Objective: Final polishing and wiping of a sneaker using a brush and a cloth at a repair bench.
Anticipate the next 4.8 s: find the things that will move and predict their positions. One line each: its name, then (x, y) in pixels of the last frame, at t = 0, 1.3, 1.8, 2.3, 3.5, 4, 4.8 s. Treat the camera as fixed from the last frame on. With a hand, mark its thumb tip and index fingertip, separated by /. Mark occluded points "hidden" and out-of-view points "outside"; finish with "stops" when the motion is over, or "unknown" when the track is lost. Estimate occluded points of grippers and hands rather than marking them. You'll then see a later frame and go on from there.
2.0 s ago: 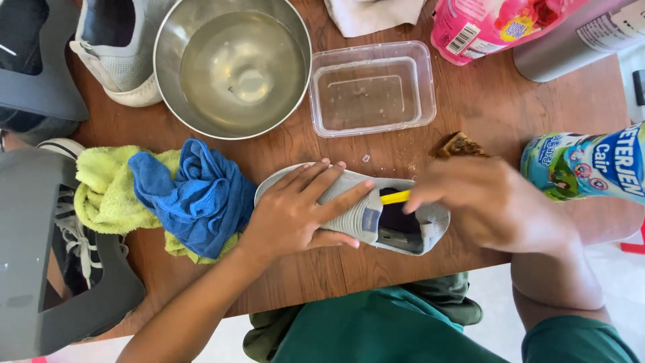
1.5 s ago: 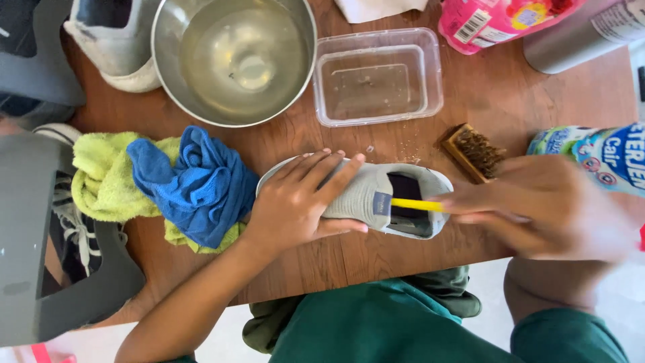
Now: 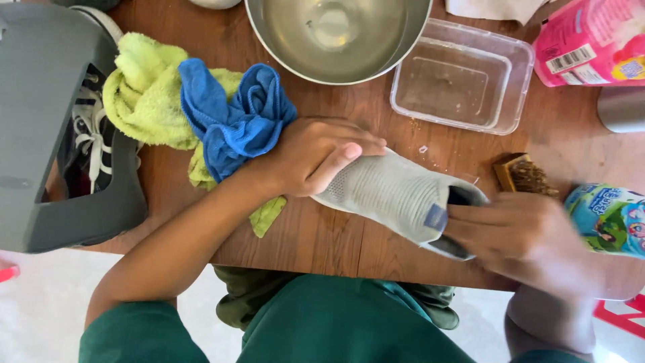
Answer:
light grey knit slip-on sneaker: (391, 198) (394, 195) (399, 191) (395, 192) (392, 192) (391, 188) (368, 213)
yellow long-handled brush: hidden hidden hidden hidden (478, 178) (464, 177) (517, 84)
left hand: (355, 146)/(383, 151) (345, 232)/(367, 146) (364, 167)/(370, 138) (356, 221)/(368, 140) (374, 218)/(408, 140) (376, 215)/(413, 142) (387, 185)/(383, 152)
right hand: (461, 241)/(442, 226) (440, 214)/(460, 225) (483, 201)/(464, 194) (448, 200)/(471, 222) (498, 183)/(493, 174) (491, 180)/(498, 178) (606, 107)/(575, 100)

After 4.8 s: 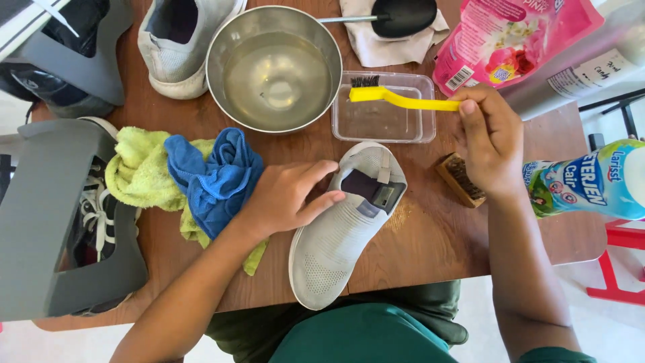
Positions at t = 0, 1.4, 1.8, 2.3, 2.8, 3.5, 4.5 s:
light grey knit slip-on sneaker: (341, 227) (360, 215) (360, 215) (360, 215) (368, 224) (360, 241) (356, 240)
yellow long-handled brush: (411, 102) (422, 112) (433, 118) (442, 116) (447, 108) (459, 100) (369, 185)
left hand: (343, 195)/(335, 173) (360, 136)/(367, 140) (356, 136)/(366, 144) (374, 145)/(382, 155) (378, 184)/(409, 186) (382, 183)/(387, 176) (306, 186)/(351, 179)
right hand: (468, 103)/(453, 104) (445, 87)/(455, 102) (470, 87)/(477, 112) (482, 91)/(486, 116) (484, 80)/(488, 112) (499, 85)/(512, 115) (369, 154)/(399, 156)

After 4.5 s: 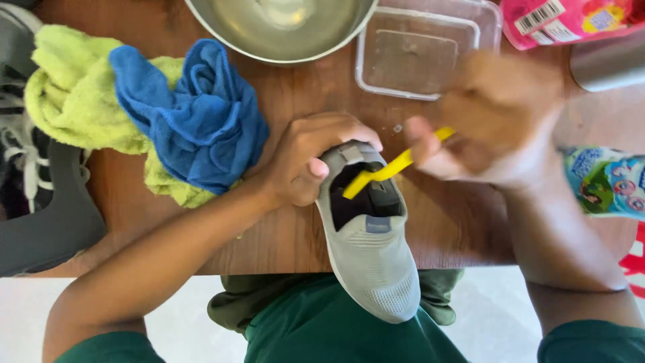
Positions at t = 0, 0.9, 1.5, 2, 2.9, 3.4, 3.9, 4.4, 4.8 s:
light grey knit slip-on sneaker: (369, 232) (366, 231) (377, 216) (378, 208) (384, 217) (380, 224) (378, 222) (376, 222) (379, 226)
yellow long-handled brush: (399, 163) (372, 158) (385, 178) (390, 219) (402, 173) (369, 187) (386, 181) (409, 177) (359, 187)
left hand: (315, 166)/(375, 151) (301, 178)/(371, 147) (343, 256)/(374, 137) (366, 232)/(370, 136) (349, 253)/(368, 142) (348, 255)/(369, 141) (336, 253)/(366, 140) (339, 251)/(360, 138) (348, 245)/(353, 135)
right hand: (409, 121)/(449, 127) (392, 113)/(423, 123) (420, 209)/(432, 193) (424, 287)/(413, 267) (409, 187)/(400, 168) (382, 197)/(387, 188) (383, 205)/(380, 188) (399, 202)/(407, 178) (374, 210)/(355, 201)

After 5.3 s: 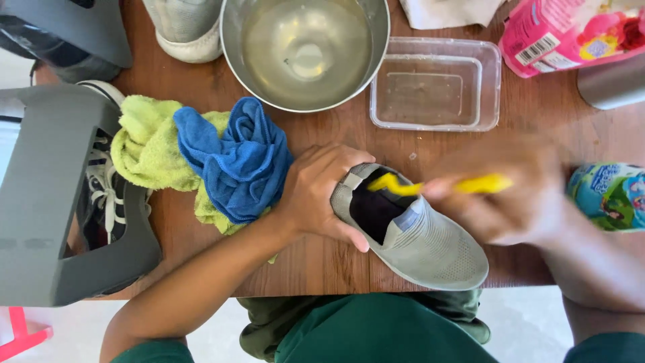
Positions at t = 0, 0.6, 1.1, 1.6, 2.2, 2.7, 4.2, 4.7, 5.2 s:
light grey knit slip-on sneaker: (408, 230) (415, 227) (419, 219) (421, 218) (418, 222) (419, 220) (444, 173) (441, 176) (436, 197)
yellow long-handled brush: (428, 188) (422, 192) (447, 173) (454, 159) (427, 181) (552, 94) (483, 97) (521, 100) (518, 105)
left hand: (369, 258)/(369, 164) (384, 264)/(373, 165) (380, 269)/(371, 166) (379, 269)/(371, 165) (379, 264)/(372, 163) (381, 246)/(386, 158) (396, 188)/(390, 139) (394, 196)/(389, 141) (365, 211)/(365, 200)
right hand: (432, 188)/(436, 198) (401, 196)/(412, 195) (445, 164)/(444, 165) (467, 138)/(451, 142) (432, 182)/(418, 182) outside/(631, 76) (498, 113)/(482, 112) (542, 151)/(530, 125) (536, 124)/(535, 115)

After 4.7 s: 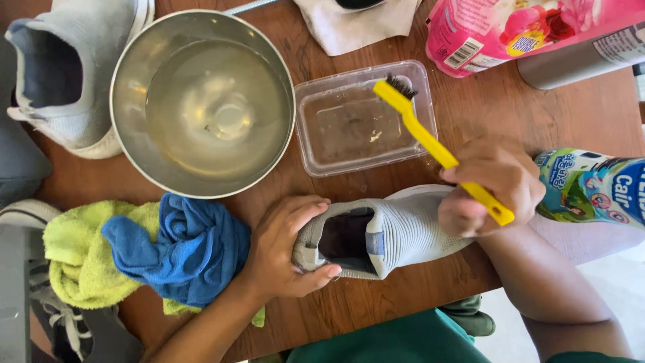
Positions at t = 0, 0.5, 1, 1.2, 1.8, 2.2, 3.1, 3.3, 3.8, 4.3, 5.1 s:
light grey knit slip-on sneaker: (383, 234) (374, 274) (379, 288) (360, 317) (330, 316) (336, 314) (332, 292) stops
yellow long-handled brush: (439, 151) (436, 161) (442, 171) (447, 161) (449, 168) (417, 174) (391, 304) (393, 305) (374, 310) (389, 305) (380, 296)
left hand: (341, 265)/(323, 207) (294, 327)/(310, 279) (361, 300)/(365, 291) (364, 334)/(349, 325) (342, 362)/(342, 330) outside/(356, 298) (350, 326)/(341, 262) (351, 320)/(340, 258) (350, 319)/(340, 257) (344, 311)/(341, 251) (344, 310)/(339, 256)
right hand: (466, 215)/(457, 170) (455, 183)/(457, 165) (462, 180)/(458, 164) (471, 174)/(462, 155) (473, 187)/(465, 161) (434, 178)/(423, 155) (444, 328)/(418, 328) (452, 338)/(424, 331) (397, 333)/(394, 339) (425, 325)/(397, 322) (423, 319)/(394, 312)

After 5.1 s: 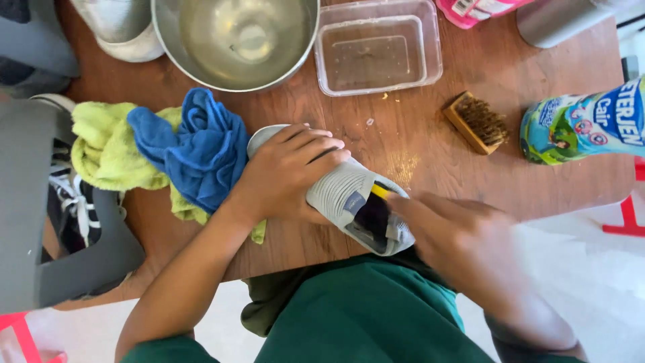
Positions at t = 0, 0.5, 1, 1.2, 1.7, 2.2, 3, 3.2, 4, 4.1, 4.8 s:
yellow long-handled brush: (382, 192) hidden hidden hidden hidden hidden (364, 232) (379, 232) hidden hidden (399, 234)
left hand: (345, 215)/(347, 158) (341, 228)/(347, 159) (338, 226)/(343, 158) (336, 221)/(340, 160) (340, 229)/(342, 163) (343, 226)/(345, 163) (341, 238)/(340, 161) (340, 236)/(342, 160) (351, 251)/(351, 169) (353, 247)/(350, 168) (336, 255)/(364, 173)
right hand: (420, 212)/(394, 203) (376, 221)/(368, 217) (363, 222)/(372, 230) (393, 229)/(370, 211) (380, 215)/(379, 233) (387, 234)/(372, 230) (372, 248)/(361, 229) (405, 260)/(375, 225) (360, 228)/(362, 239) (371, 230)/(368, 232) (430, 257)/(397, 231)

